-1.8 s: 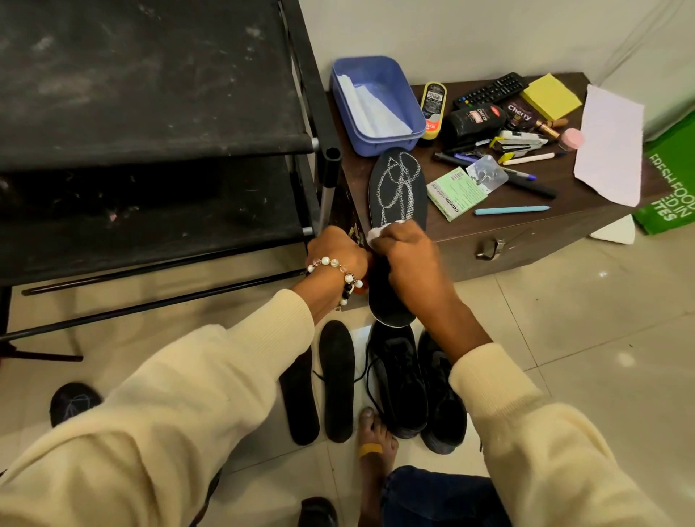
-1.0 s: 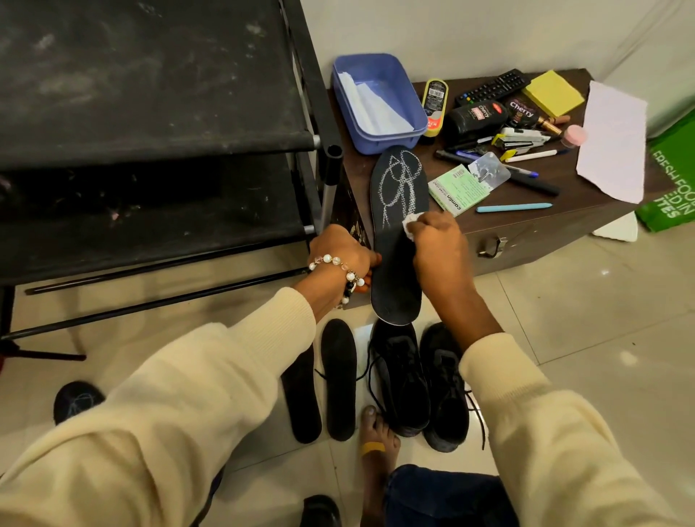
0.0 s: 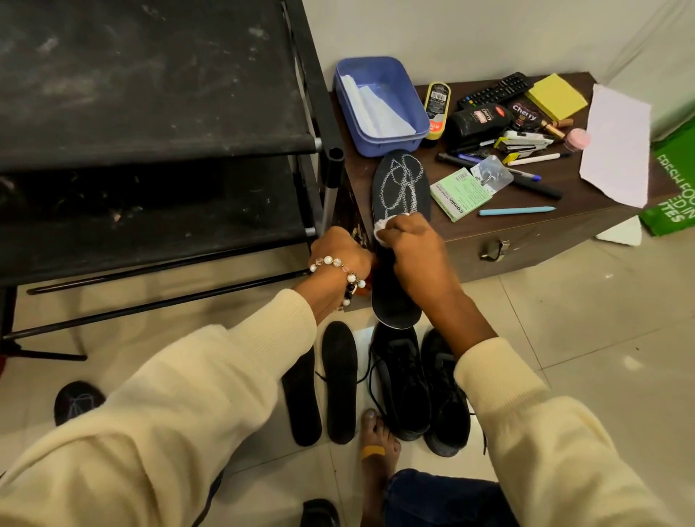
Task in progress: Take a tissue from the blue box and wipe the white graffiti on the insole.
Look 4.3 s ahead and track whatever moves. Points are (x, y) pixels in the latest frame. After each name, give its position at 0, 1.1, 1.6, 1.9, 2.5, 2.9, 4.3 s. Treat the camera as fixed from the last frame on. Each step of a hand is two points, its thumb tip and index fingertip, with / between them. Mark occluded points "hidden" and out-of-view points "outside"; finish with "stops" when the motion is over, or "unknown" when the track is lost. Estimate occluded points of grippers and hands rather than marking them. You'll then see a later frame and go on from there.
black insole with white scribbles: (397, 238) (402, 261) (403, 262) (399, 263) (398, 265) (397, 264) (396, 272)
crumpled white tissue: (382, 228) (407, 237) (401, 244) (394, 241) (415, 228) (382, 230) (405, 224)
left hand: (380, 259)/(364, 262) (383, 287)/(374, 290) (393, 262)/(378, 270) (387, 266)/(374, 275) (388, 264)/(375, 274) (387, 267)/(377, 277) (380, 256)/(370, 268)
right hand: (392, 239)/(384, 228) (421, 241)/(405, 226) (417, 251)/(399, 240) (408, 250)/(392, 234) (428, 238)/(411, 220) (395, 240)/(384, 225) (419, 232)/(404, 216)

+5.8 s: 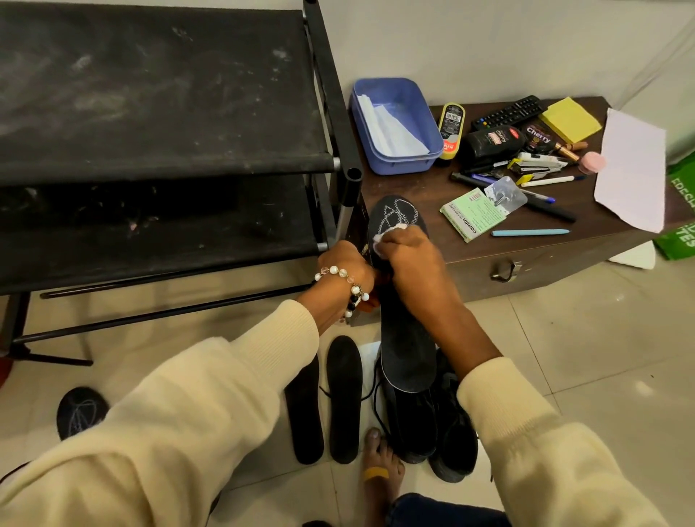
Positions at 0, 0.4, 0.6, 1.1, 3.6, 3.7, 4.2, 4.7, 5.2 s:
black insole with white scribbles: (400, 294) (401, 294) (400, 294) (399, 301) (402, 316) stops
crumpled white tissue: (383, 238) (395, 236) (382, 240) (399, 248) (395, 229) (404, 229) (397, 217) (408, 219) (407, 227)
left hand: (379, 275)/(371, 286) (384, 278)/(374, 286) (383, 275)/(373, 285) (386, 264)/(368, 270) (384, 282)/(376, 296) stops
right hand: (387, 257)/(379, 242) (400, 254)/(391, 237) (394, 257)/(381, 237) (408, 253)/(397, 240) (410, 242)/(393, 227) (422, 237)/(407, 223) (401, 236)/(389, 223) (413, 231)/(412, 226) (416, 237)/(406, 220)

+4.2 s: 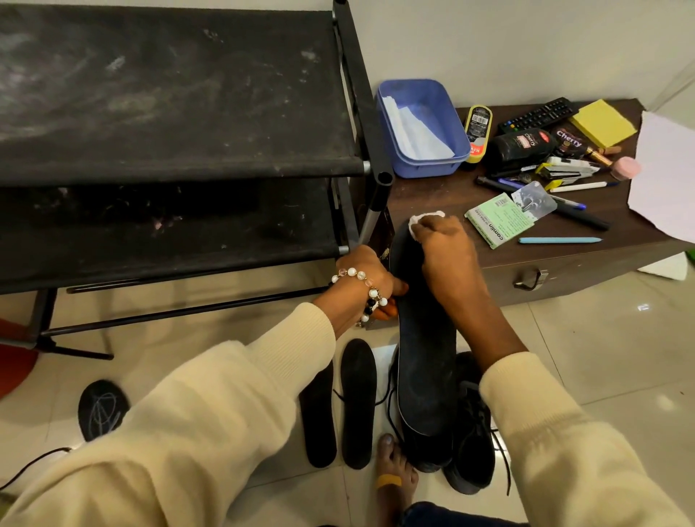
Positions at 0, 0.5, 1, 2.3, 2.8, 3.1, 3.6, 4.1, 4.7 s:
black insole with white scribbles: (424, 324) (423, 324) (426, 325) (416, 308) (417, 290) (418, 279) (418, 274) (415, 265) (417, 263)
crumpled white tissue: (421, 222) (432, 224) (431, 232) (424, 278) (429, 253) (420, 311) (431, 323) (442, 311) (390, 338)
left hand: (405, 292)/(393, 301) (406, 286)/(394, 299) (409, 291)/(395, 300) (404, 268)/(389, 276) (412, 315)/(407, 325) (409, 301)/(408, 312) (410, 289)/(402, 300) (409, 285)/(397, 296) (406, 285)/(392, 293)
right hand: (425, 241)/(413, 228) (438, 236)/(436, 231) (441, 242)/(429, 225) (438, 287)/(415, 271) (443, 264)/(428, 243) (428, 324)/(413, 299) (445, 331)/(431, 310) (455, 320)/(445, 294) (404, 347)/(387, 325)

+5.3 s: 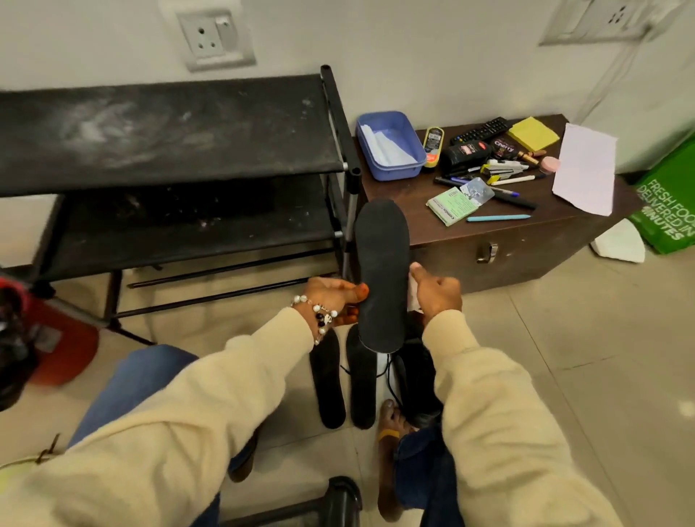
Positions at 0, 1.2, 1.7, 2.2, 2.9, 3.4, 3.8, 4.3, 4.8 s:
black insole with white scribbles: (382, 274) (202, 368) (193, 350) stops
black insole with white scribbles: (170, 342) (170, 342) (170, 342) (170, 342) (113, 403) outside outside (324, 203) (411, 229)
crumpled white tissue: (414, 289) (229, 367) (213, 372) (149, 371) (161, 410) (58, 365) outside (360, 228) (429, 241)
left hand: (369, 288)/(364, 294) (194, 399)/(198, 394) (202, 406)/(205, 400) (82, 393)/(88, 388) (133, 414)/(138, 416) outside/(4, 380) outside (292, 207)/(307, 198) (384, 256)/(382, 241)
right hand: (412, 264)/(418, 282) (218, 370)/(224, 373) (205, 363)/(211, 365) (141, 379)/(142, 382) (158, 405)/(154, 408) (37, 367)/(46, 357) outside (342, 209)/(344, 197) (424, 228)/(428, 226)

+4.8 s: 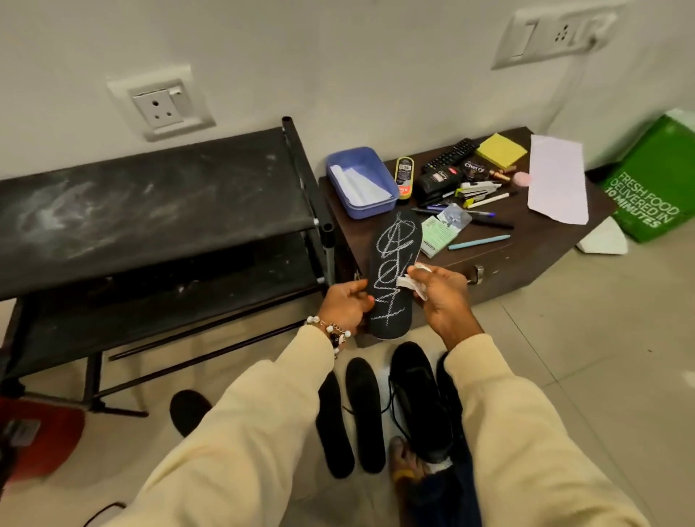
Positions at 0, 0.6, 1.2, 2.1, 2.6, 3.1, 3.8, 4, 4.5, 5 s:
black insole with white scribbles: (393, 273) (387, 272) (392, 265) (392, 257) stops
crumpled white tissue: (413, 281) (408, 289) (409, 278) (388, 288) (381, 287) (367, 302) (370, 286) (371, 309) (391, 299) (397, 292)
right hand: (406, 270)/(409, 265) (405, 289)/(403, 277) (401, 283)/(405, 270) (397, 293)/(393, 277) (393, 298)/(383, 298) (374, 310)/(364, 299) (373, 292)/(367, 284) (370, 312)/(369, 290) (393, 298)/(389, 285) (398, 289)/(392, 280)

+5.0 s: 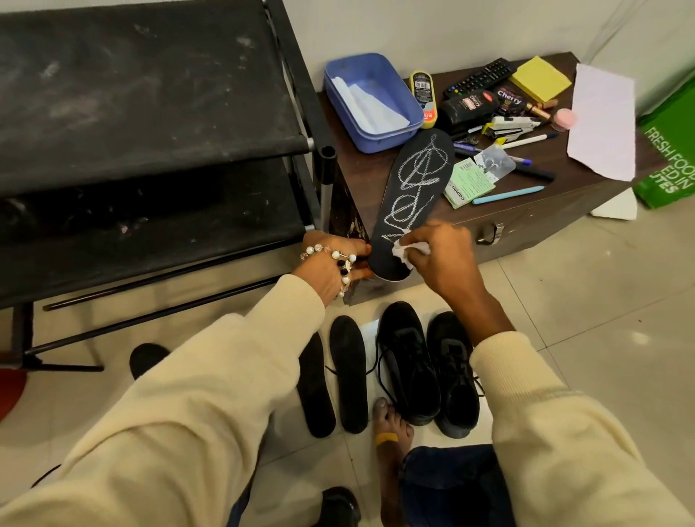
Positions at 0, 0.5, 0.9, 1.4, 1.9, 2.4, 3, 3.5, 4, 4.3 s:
black insole with white scribbles: (409, 203) (410, 202) (407, 202) (407, 202) (407, 202) (404, 205) (402, 208) (399, 225) (408, 217) (409, 215)
crumpled white tissue: (407, 251) (390, 250) (387, 238) (375, 239) (390, 229) (388, 229) (391, 231) (401, 248) (409, 234) (394, 234)
right hand: (409, 247)/(401, 235) (388, 244)/(382, 233) (393, 237)/(387, 231) (380, 237)/(372, 228) (396, 224)/(391, 216) (392, 226)/(385, 217) (398, 229)/(391, 220) (401, 242)/(392, 233) (411, 232)/(404, 219) (401, 232)/(391, 222)

